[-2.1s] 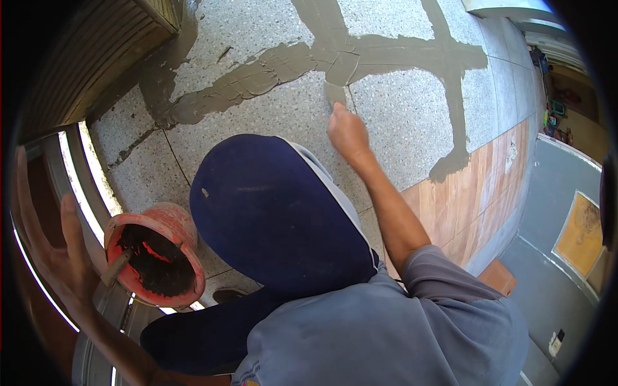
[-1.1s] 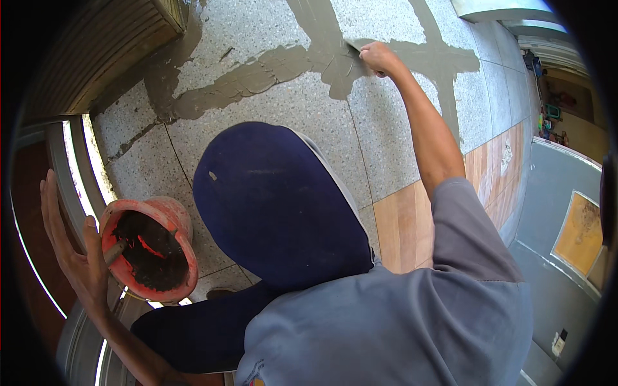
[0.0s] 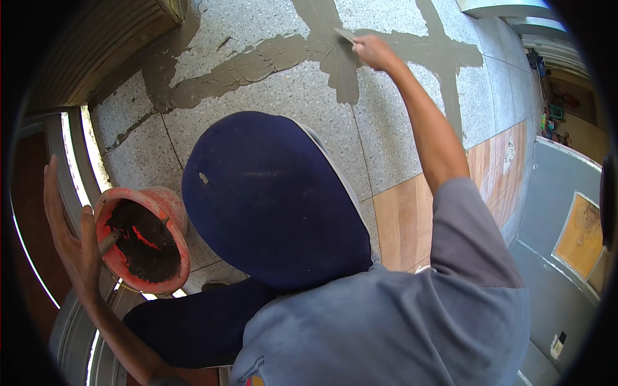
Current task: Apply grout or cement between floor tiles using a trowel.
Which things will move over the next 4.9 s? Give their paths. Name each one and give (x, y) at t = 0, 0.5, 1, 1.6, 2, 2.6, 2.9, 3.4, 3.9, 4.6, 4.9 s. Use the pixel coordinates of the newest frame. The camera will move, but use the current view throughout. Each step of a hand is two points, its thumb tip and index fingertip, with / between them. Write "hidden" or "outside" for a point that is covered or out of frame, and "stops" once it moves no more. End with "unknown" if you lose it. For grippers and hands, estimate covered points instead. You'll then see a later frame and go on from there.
small metal putty-knife trowel: (349, 38) (365, 121) (362, 92) (356, 70) (357, 105) (225, 58) (170, 82) (173, 91) (185, 93) (151, 107) (146, 114)
left hand: (82, 207)/(54, 164) (88, 201)/(65, 158) (77, 211)/(51, 171) (78, 205)/(53, 164) (79, 198)/(55, 159) (79, 248)/(57, 213) (86, 279)/(60, 249) (80, 269)/(53, 235) (95, 271)/(76, 247) (103, 268)/(85, 254) (116, 278)/(103, 267)
right hand: (358, 49)/(355, 53) (378, 143)/(372, 126) (377, 100)/(375, 102) (356, 85)/(359, 89) (363, 118)/(363, 114) (246, 59)/(237, 56) (184, 79)/(177, 77) (200, 83)/(193, 79) (197, 89)/(193, 87) (170, 104)/(173, 101) (164, 115)/(165, 111)

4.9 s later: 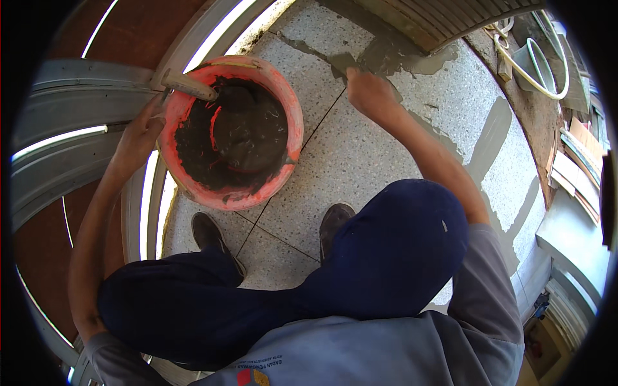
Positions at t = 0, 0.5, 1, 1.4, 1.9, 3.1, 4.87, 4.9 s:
small metal putty-knife trowel: (346, 67) (331, 61) (310, 58) (306, 48) (290, 38) (288, 43) stops
left hand: (159, 118)/(159, 94) (163, 110)/(164, 101) (169, 139)/(166, 133) (166, 167)/(165, 167) (135, 153)/(141, 151) (126, 149)/(133, 141) (156, 160)/(160, 161) (156, 159)/(160, 160)
right hand: (355, 88)/(356, 85) (333, 82)/(337, 81) (318, 76)/(321, 77) (318, 62)/(322, 63) (295, 49)/(299, 50) (299, 53)/(308, 52) (288, 40)/(294, 44) (289, 42)/(294, 44)

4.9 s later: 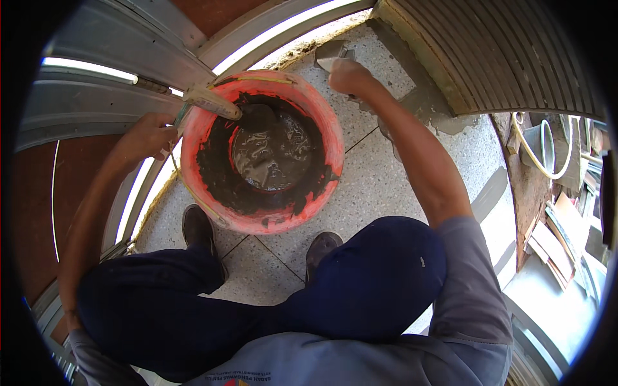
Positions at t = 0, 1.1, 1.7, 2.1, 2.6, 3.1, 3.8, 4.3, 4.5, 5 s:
small metal putty-knife trowel: (329, 64) (321, 69) (326, 66) (332, 56) (333, 57) (357, 46) (326, 50) (318, 59) (336, 63) (331, 83)
left hand: (173, 138)/(175, 141) (168, 152)/(173, 144) stops
right hand: (335, 65)/(338, 68) (311, 83)/(315, 84) (330, 71)/(337, 74) (342, 65)/(348, 71) (327, 70)/(331, 72) (348, 65)/(351, 71) (335, 54)/(342, 59) (333, 64)/(332, 61) (351, 67)/(347, 63) (338, 91)/(342, 96)

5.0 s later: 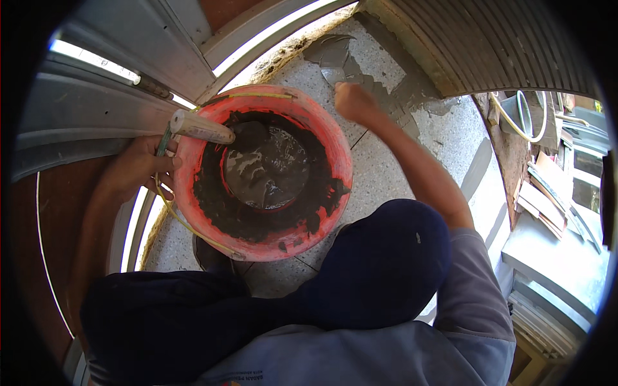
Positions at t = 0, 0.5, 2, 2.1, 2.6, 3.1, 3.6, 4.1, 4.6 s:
small metal putty-knife trowel: (335, 78) (355, 40) (368, 95) (371, 110) (383, 122) (382, 127) (383, 124) (341, 32) (380, 98)
right hand: (344, 86)/(346, 90) (360, 46)/(368, 54) (370, 112)/(373, 116) (377, 122)/(380, 124) (388, 127)/(389, 129) (383, 141)/(384, 143) (388, 132)/(388, 133) (352, 39)/(361, 47) (395, 114)/(394, 111)

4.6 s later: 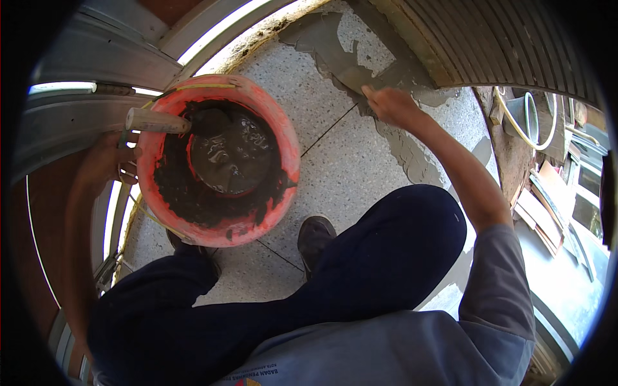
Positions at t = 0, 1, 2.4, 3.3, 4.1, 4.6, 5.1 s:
small metal putty-knife trowel: (359, 82) (323, 67) (372, 108) (388, 113) (337, 11) (374, 104) (396, 102)
left hand: (140, 148)/(142, 143) (154, 167)/(144, 174) (250, 227)/(226, 196) (223, 222)/(203, 196) (198, 232)/(176, 203) (205, 213)/(189, 186) (192, 209)/(175, 187)
right hand: (375, 100)/(375, 97) (344, 78)/(348, 77) (379, 116)/(376, 108) (393, 134)/(391, 119) (345, 17)/(350, 24) (384, 119)/(386, 120) (405, 109)/(400, 105)

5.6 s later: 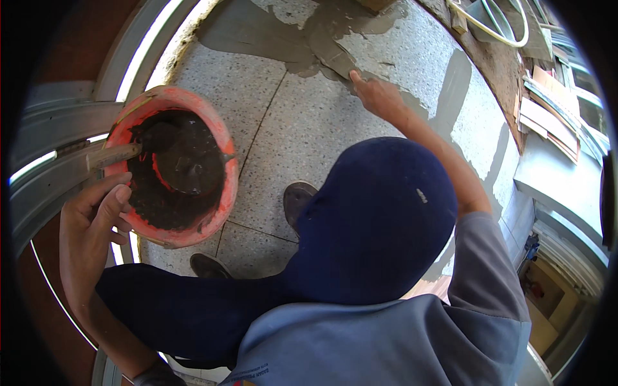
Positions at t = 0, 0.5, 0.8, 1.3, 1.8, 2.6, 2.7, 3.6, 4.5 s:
small metal putty-knife trowel: (347, 69) (359, 55) (315, 58) (397, 111) (437, 151) (383, 87) (377, 92) (334, 93) (352, 72)
left hand: (122, 186)/(125, 182) (131, 187)/(132, 180) (117, 190)/(119, 187) (124, 173)/(129, 174) (127, 156)/(133, 159) (133, 154)/(138, 155) (133, 154)/(138, 155) (122, 161)/(131, 162) (123, 158)/(132, 157)
right hand: (365, 89)/(359, 78) (368, 63)/(365, 54) (334, 69)/(325, 59) (410, 132)/(403, 116) (440, 166)/(440, 158) (384, 105)/(386, 101) (377, 114)/(379, 110) (335, 113)/(341, 110) (353, 96)/(353, 92)

